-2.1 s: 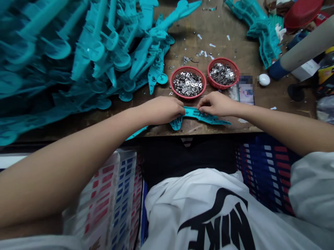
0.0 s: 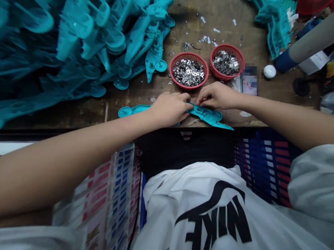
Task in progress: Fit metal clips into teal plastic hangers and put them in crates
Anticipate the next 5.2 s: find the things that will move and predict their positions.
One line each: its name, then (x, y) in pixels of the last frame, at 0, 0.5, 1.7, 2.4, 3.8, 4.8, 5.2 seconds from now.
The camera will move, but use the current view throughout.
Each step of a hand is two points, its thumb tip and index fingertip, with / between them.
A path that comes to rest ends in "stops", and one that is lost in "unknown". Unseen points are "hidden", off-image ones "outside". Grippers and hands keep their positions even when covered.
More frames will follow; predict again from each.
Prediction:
thin metal tool with a blue handle: (215, 85) (215, 85) (215, 85) (215, 85) (215, 85) (208, 91) (205, 93)
left hand: (186, 113)/(190, 110) (186, 112)/(191, 110) (187, 112)/(192, 111) (187, 112)/(193, 110) (186, 112)/(191, 111) (187, 111)/(190, 110) (185, 108)/(187, 101)

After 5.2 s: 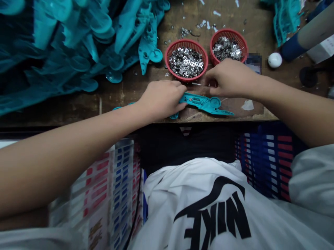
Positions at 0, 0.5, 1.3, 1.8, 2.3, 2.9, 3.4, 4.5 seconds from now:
smartphone: (254, 68) (254, 68) (254, 68) (254, 68) (254, 68) (254, 68) (254, 68) (249, 75)
thin metal tool with a blue handle: (205, 85) (200, 98) (207, 79) (199, 83) (196, 85) (199, 81) (208, 71) (219, 78)
left hand: (183, 101)/(186, 94) (184, 104)/(192, 94) (185, 104)/(195, 98) (183, 105)/(191, 99) (184, 104)/(190, 99) (186, 103)/(192, 100) (185, 104)/(193, 99) (177, 106)/(196, 100)
right hand: (201, 92)/(202, 90) (206, 98)/(200, 101) (201, 86)/(196, 83) (199, 91)/(193, 91) (197, 92)/(191, 94) (198, 88)/(188, 86) (203, 78)/(196, 76) (244, 72)/(257, 66)

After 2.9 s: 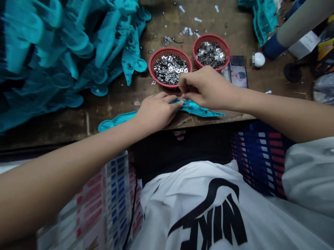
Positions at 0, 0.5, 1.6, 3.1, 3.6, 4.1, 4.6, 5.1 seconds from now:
teal plastic hanger: (167, 109) (168, 109) (169, 109) (186, 108) (173, 109) stops
smartphone: (239, 74) (239, 74) (237, 75) hidden (245, 49) (246, 45) (238, 51) (232, 58)
thin metal tool with a blue handle: (185, 87) (193, 77) (207, 80) stops
left hand: (176, 109)/(183, 105) (174, 111)/(183, 104) (167, 113)/(187, 105) (178, 108)/(192, 119) (171, 115)/(187, 107) stops
right hand: (185, 94)/(175, 93) (189, 84)/(182, 82) (232, 72)/(243, 66) unknown

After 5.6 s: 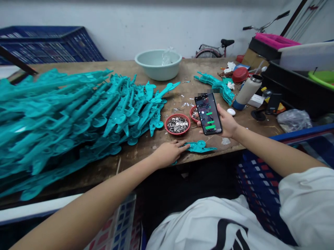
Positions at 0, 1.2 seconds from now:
smartphone: (208, 114) (216, 103)
right hand: (213, 104)/(194, 109) (210, 110)/(208, 105)

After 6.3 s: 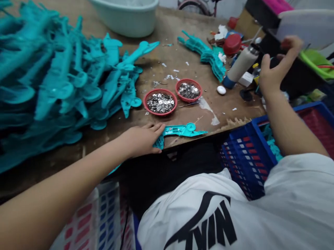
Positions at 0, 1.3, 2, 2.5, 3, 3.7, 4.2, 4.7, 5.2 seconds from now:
teal plastic hanger: (158, 137) (166, 137) (166, 137) (168, 120) (183, 87) (195, 60) stops
teal plastic hanger: (123, 67) (123, 67) (123, 67) (123, 67) (123, 67) (121, 57) (130, 44) (152, 90) (171, 130)
left hand: (157, 148)/(164, 123) (168, 149)/(170, 123) (153, 149)/(165, 127) (153, 127)/(169, 107) (174, 143)/(180, 140) (174, 141)/(176, 143) (172, 136)/(173, 138) (186, 147)/(187, 149) (176, 145)/(177, 145)
right hand: (205, 97)/(205, 80) (171, 130)/(167, 128) (172, 118)/(171, 119) (190, 118)/(169, 101) unknown

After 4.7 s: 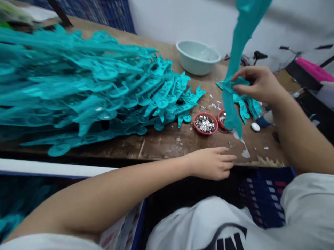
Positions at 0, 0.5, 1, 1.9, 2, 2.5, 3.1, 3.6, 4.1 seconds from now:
teal plastic hanger: (202, 113) (206, 148) (215, 146) (207, 143) stops
left hand: (224, 168)/(221, 171) (209, 163)/(208, 163) (200, 151)/(204, 148) (196, 137)/(197, 131) (196, 137)/(196, 131) (197, 134)/(198, 133) (198, 132)/(200, 129) (197, 127)/(201, 126) (200, 129)/(205, 131)

